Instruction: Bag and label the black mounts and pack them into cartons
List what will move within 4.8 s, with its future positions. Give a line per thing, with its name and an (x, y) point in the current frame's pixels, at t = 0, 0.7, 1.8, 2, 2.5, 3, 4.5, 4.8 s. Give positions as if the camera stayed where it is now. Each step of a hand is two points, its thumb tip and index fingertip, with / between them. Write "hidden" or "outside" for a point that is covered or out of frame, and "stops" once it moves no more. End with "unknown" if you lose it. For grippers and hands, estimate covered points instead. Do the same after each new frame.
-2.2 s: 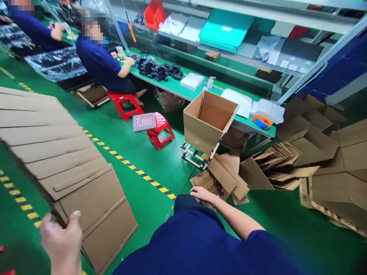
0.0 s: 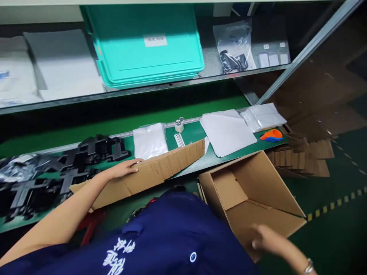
slotted cardboard divider: (143, 174) (157, 166) (159, 160) stops
open cardboard carton: hidden (248, 186) (248, 186) (248, 186) (248, 186) (248, 186) (260, 188) (259, 189)
white liner sheet: (228, 132) (228, 132) (229, 128) (229, 127) (230, 126) (229, 123) (232, 183) (226, 185)
left hand: (139, 168)/(144, 162) (147, 155)/(148, 152) (220, 145)/(220, 145) (219, 145)/(219, 145) (216, 147)/(216, 148) (216, 148)/(216, 148) (226, 166)/(225, 162) (225, 166)/(224, 163)

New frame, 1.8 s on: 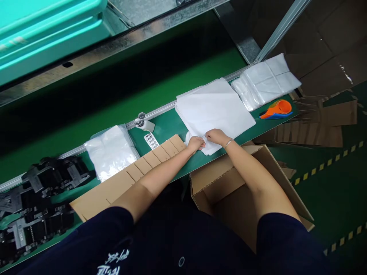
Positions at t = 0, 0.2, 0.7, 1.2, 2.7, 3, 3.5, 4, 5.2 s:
slotted cardboard divider: (131, 182) (131, 182) (131, 182) (131, 182) (131, 182) (131, 182) (131, 182) (131, 182) (139, 176)
open cardboard carton: (244, 199) (244, 199) (244, 199) (244, 199) (259, 204) (257, 204) (257, 204) (262, 201) (147, 273)
white liner sheet: (215, 113) (215, 113) (215, 113) (208, 120) (224, 177) (218, 176) (217, 175) (219, 173) (227, 182)
left hand: (205, 142)/(204, 143) (204, 143)/(204, 143) (201, 145)/(200, 146) (201, 146)/(201, 147) (212, 178)/(212, 168) (211, 179)/(211, 170) (210, 179)/(209, 170) (212, 178)/(212, 170) (73, 206)/(76, 207)
right hand: (208, 137)/(208, 139) (208, 137)/(207, 139) (212, 131)/(210, 134) (222, 145)/(219, 147) (219, 182)/(218, 181) (222, 183)/(231, 184) (219, 170)/(229, 167) (206, 172)/(213, 166) (170, 132)/(173, 136)

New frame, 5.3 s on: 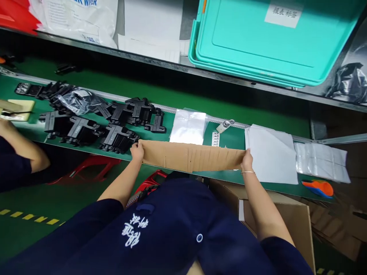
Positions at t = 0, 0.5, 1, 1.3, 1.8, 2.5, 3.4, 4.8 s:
slotted cardboard divider: (191, 157) (203, 163) (198, 167) (199, 172) (235, 171) outside (280, 270) (248, 232)
left hand: (140, 143)/(140, 144) (157, 150)/(163, 155) (155, 163)/(156, 164) (159, 174)/(160, 169) (180, 184)/(183, 160) (303, 235)/(313, 241) (289, 217)/(294, 224) (256, 226)/(267, 222)
right hand: (250, 148)/(244, 151) (262, 156)/(260, 160) (237, 161)/(236, 159) (238, 161)/(238, 160) (303, 191)/(294, 177) outside outside (257, 249)/(265, 255)

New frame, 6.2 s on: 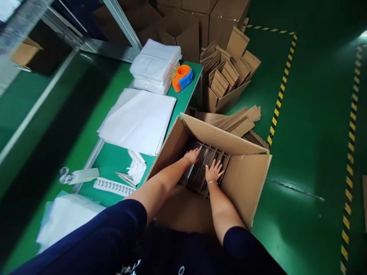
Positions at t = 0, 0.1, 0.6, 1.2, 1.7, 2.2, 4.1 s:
slotted cardboard divider: (205, 168) (205, 165) (202, 166) (203, 168) (196, 176) (196, 176) hidden
open cardboard carton: (208, 172) (208, 172) (208, 172) (208, 174) (207, 181) (202, 180) hidden
left hand: (198, 157)/(200, 149) (198, 152)/(201, 145) (162, 165)/(158, 142) (157, 168)/(161, 157) (152, 171)/(158, 167) (149, 170)/(155, 160) outside/(111, 267)
right hand: (206, 165)/(213, 158) (202, 164)/(207, 156) (202, 164)/(206, 157) (188, 163)/(187, 154) (174, 231)/(170, 215) (174, 242)/(170, 224) unknown

